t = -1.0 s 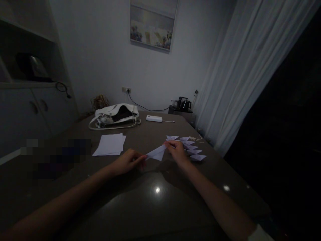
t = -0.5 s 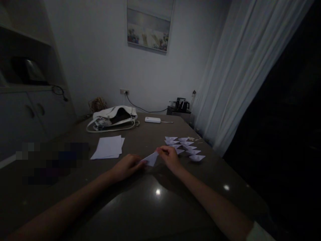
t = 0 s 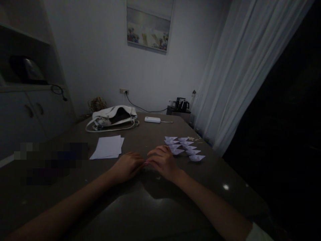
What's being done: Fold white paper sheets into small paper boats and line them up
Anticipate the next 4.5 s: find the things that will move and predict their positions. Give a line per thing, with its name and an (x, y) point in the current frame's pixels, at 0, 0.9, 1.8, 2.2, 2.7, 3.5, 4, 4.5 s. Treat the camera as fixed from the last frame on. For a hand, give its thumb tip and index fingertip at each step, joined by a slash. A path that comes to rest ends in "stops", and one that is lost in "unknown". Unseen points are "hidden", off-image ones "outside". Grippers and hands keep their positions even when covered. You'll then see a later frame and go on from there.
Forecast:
folded white paper: (149, 156) (146, 151) (152, 157) (150, 158) (150, 159) (148, 160) (152, 162) (153, 164)
left hand: (146, 164)/(143, 168) (140, 158)/(142, 157) (148, 163)/(153, 158) (148, 165)/(152, 155) (149, 164)/(152, 155) (148, 162)/(151, 156) (146, 165)/(151, 156) (147, 168)/(152, 159)
right hand: (147, 162)/(147, 162) (153, 156)/(153, 158) (149, 160)/(147, 162) (149, 160)/(146, 161) (149, 161)/(146, 163) (150, 161)/(147, 162) (151, 158)/(149, 159) (151, 165)/(149, 162)

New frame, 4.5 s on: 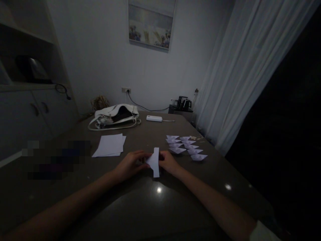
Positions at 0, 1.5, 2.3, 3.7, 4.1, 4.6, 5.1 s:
folded white paper: (154, 162) (150, 152) (150, 160) (149, 158) (149, 160) (148, 150) (148, 165)
left hand: (149, 166)/(153, 157) (149, 156)/(146, 159) (147, 160)/(149, 154) (150, 157)/(149, 157) (147, 154)/(150, 150) (146, 152)/(146, 154) (151, 158)/(148, 160)
right hand: (152, 163)/(151, 161) (156, 152)/(158, 146) (151, 157)/(154, 158) (151, 155)/(150, 156) (155, 154)/(153, 156) (156, 150)/(155, 149) (150, 161)/(150, 159)

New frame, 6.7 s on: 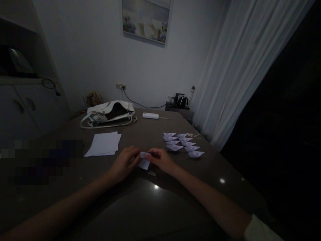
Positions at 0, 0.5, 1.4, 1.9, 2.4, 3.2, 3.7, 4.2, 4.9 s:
folded white paper: (144, 161) (142, 160) (143, 160) (143, 160) (145, 162) (145, 167) (143, 161) (142, 164) (147, 164)
left hand: (141, 155)/(141, 159) (142, 153)/(145, 154) (144, 153)/(145, 153) (143, 152)/(143, 153) (144, 154)/(143, 158) (146, 159)/(141, 163) (145, 155)/(139, 159) (145, 157)/(143, 160) (146, 158)/(147, 158)
right hand: (145, 156)/(145, 158) (144, 159)/(146, 164) (146, 158)/(147, 153) (148, 153)/(149, 155) (148, 153)/(150, 156) (147, 157)/(151, 164) (146, 159)/(148, 168) (145, 162)/(146, 167) (148, 158)/(148, 160)

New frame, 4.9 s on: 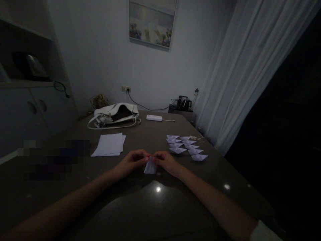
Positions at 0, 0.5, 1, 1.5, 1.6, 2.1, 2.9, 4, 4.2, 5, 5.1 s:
folded white paper: (150, 165) (150, 166) (149, 166) (149, 166) (149, 166) (147, 166) (148, 169) (147, 168) (145, 169) (144, 164) (144, 164)
left hand: (150, 159)/(150, 160) (149, 158)/(148, 159) (147, 157)/(147, 158) (150, 158)/(150, 159) (150, 158)/(149, 158) (149, 158)/(150, 159) (149, 159)/(148, 160) (148, 159)/(149, 160) (148, 158)/(148, 159) (144, 157)/(144, 157) (144, 156)/(145, 156)
right hand: (151, 159)/(151, 162) (150, 160)/(151, 163) (149, 160)/(151, 163) (149, 160)/(152, 163) (149, 160)/(151, 164) (148, 159)/(149, 163) (148, 162)/(151, 166) (149, 162)/(151, 165) (148, 162)/(149, 165) (144, 169)/(145, 156) (144, 169)/(145, 156)

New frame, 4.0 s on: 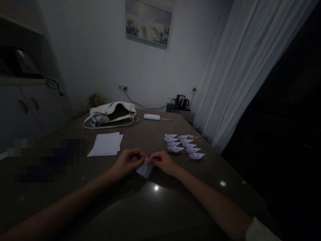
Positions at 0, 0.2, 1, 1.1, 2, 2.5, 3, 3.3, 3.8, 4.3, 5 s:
folded white paper: (145, 168) (143, 169) (142, 164) (142, 164) (144, 161) (143, 165) (142, 166) (141, 168) (149, 160) (144, 158) (146, 153)
left hand: (147, 159)/(147, 159) (146, 158)/(146, 159) (142, 156)/(142, 157) (142, 155)/(143, 156) (143, 154)/(144, 154) (146, 156)/(145, 157) (148, 157)/(145, 159) (148, 157)/(145, 160) (150, 160)/(148, 161) (146, 154)/(143, 158) (142, 156)/(142, 158)
right hand: (148, 162)/(149, 165) (146, 162)/(147, 165) (142, 169)/(143, 156) (142, 169)/(143, 156) (144, 164)/(146, 153) (147, 157)/(147, 158) (147, 158)/(147, 160) (147, 160)/(147, 161) (153, 153)/(154, 155) (147, 156)/(152, 161) (151, 152)/(150, 153)

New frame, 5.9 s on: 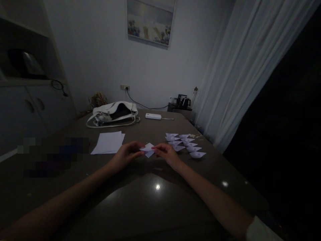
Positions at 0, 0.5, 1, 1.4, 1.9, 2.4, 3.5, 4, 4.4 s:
folded white paper: (148, 150) (149, 153) (148, 155) (147, 157) (147, 162) (149, 163) (149, 164) (150, 162) (151, 161)
left hand: (145, 153)/(145, 149) (146, 152)/(143, 152) (147, 153)/(147, 151) (147, 156)/(146, 158) (148, 157)/(149, 152) (149, 159)/(148, 158) (149, 158)/(145, 163) stops
right hand: (153, 150)/(152, 149) (154, 150)/(155, 153) (152, 151)/(153, 154) (151, 153)/(153, 155) (150, 156)/(152, 157) (150, 155)/(151, 155) (150, 155)/(149, 153) (152, 151)/(153, 156) (152, 150)/(153, 155)

